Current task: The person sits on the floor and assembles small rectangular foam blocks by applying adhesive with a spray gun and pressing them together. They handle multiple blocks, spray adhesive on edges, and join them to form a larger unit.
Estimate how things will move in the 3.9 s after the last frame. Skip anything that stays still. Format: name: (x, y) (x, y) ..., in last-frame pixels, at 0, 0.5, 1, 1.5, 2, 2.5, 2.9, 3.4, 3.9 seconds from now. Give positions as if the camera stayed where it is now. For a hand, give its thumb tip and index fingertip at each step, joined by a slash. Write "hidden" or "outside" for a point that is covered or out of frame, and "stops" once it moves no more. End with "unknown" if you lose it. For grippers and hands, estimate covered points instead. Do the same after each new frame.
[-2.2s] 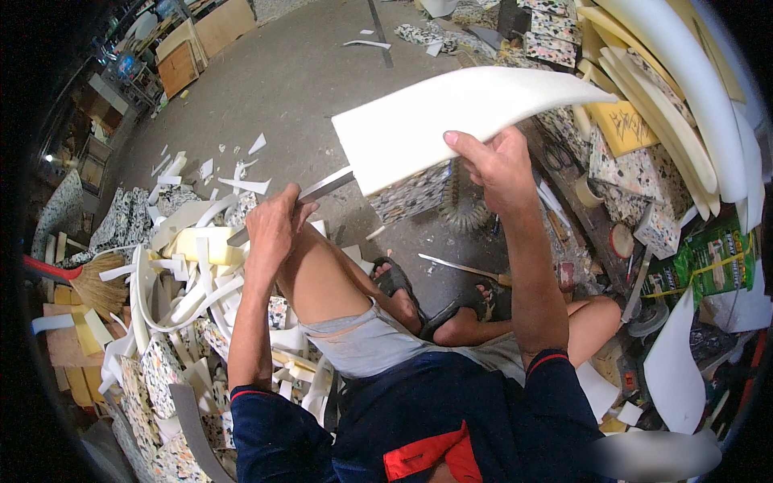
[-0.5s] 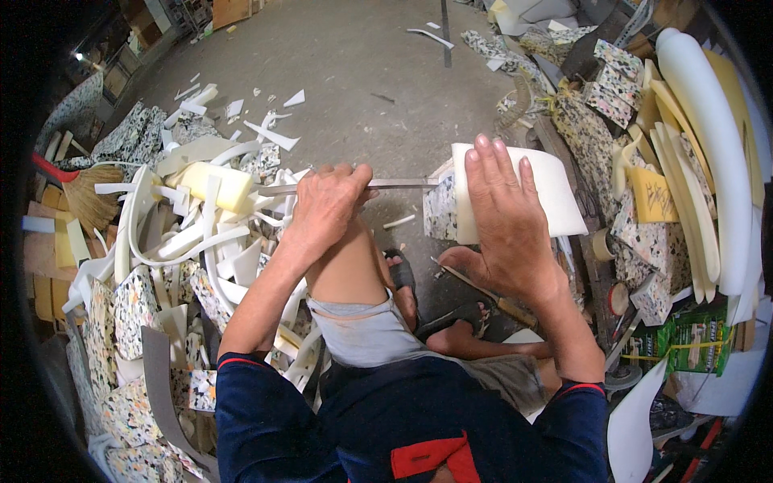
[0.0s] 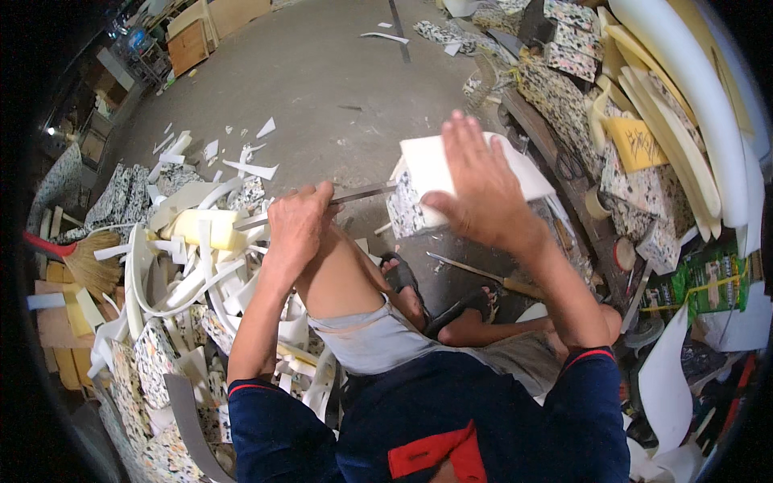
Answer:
foam-covered block with metal bar: (413, 200) (412, 187) (404, 151) (375, 153) (357, 202) (358, 210) (358, 209) (355, 206) (344, 196)
long white foam sheet: (501, 167) (496, 158) (454, 96) (427, 98) (418, 145) stops
long knife with wooden handle: (486, 274) (486, 274) (486, 274) (485, 277) (497, 277) (421, 213) (420, 212) (411, 204) (465, 243)
left hand: (341, 206)/(322, 201) (341, 188)/(324, 180) (312, 172)/(293, 163) (345, 206)/(337, 206) (344, 241)/(336, 244) (347, 238)/(339, 237) (346, 237)/(340, 235) (344, 236)/(337, 233) (342, 233)/(336, 235)
right hand: (402, 218)/(441, 129) (400, 187)/(435, 116) (504, 126)/(516, 115) (509, 303)/(510, 286) (508, 303)/(513, 289) (433, 238)/(436, 226) (432, 234)/(433, 224) (429, 234)/(431, 223) (478, 268)/(486, 254)

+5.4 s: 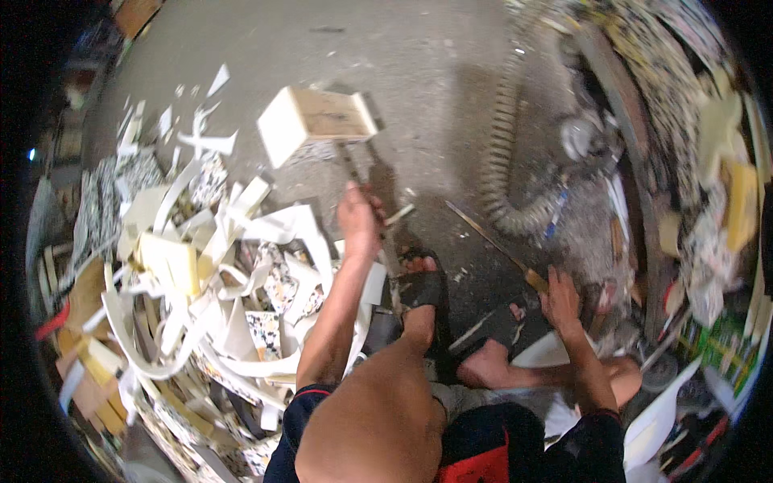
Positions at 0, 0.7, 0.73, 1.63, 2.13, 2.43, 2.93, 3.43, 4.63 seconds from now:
foam-covered block with metal bar: (314, 124) (334, 129) (333, 129) (331, 125) (321, 126) (323, 166) (199, 224) (118, 300) hidden
long knife with wooden handle: (505, 251) (432, 211) (420, 201) (400, 175) (470, 239) (494, 233) (494, 233) (494, 233) hidden
thin foam strip: (399, 215) (399, 215) (399, 215) (399, 215) (399, 215) (399, 215) (386, 221) (358, 132) hidden
left hand: (346, 183)/(369, 188) (386, 190)/(391, 202) (386, 189)/(390, 202) (387, 183)/(391, 201) (349, 200)/(364, 205) (321, 285)/(347, 269) (267, 312)/(262, 300) (205, 336)/(210, 325) (226, 392)/(199, 369)
right hand: (544, 295)/(550, 271) (445, 261)/(456, 234) (435, 254)/(444, 225) (419, 219)/(422, 191) (477, 277)/(490, 254) (441, 167)/(431, 163) (401, 221)/(396, 201) (371, 144)/(373, 133) (368, 261)/(353, 251)

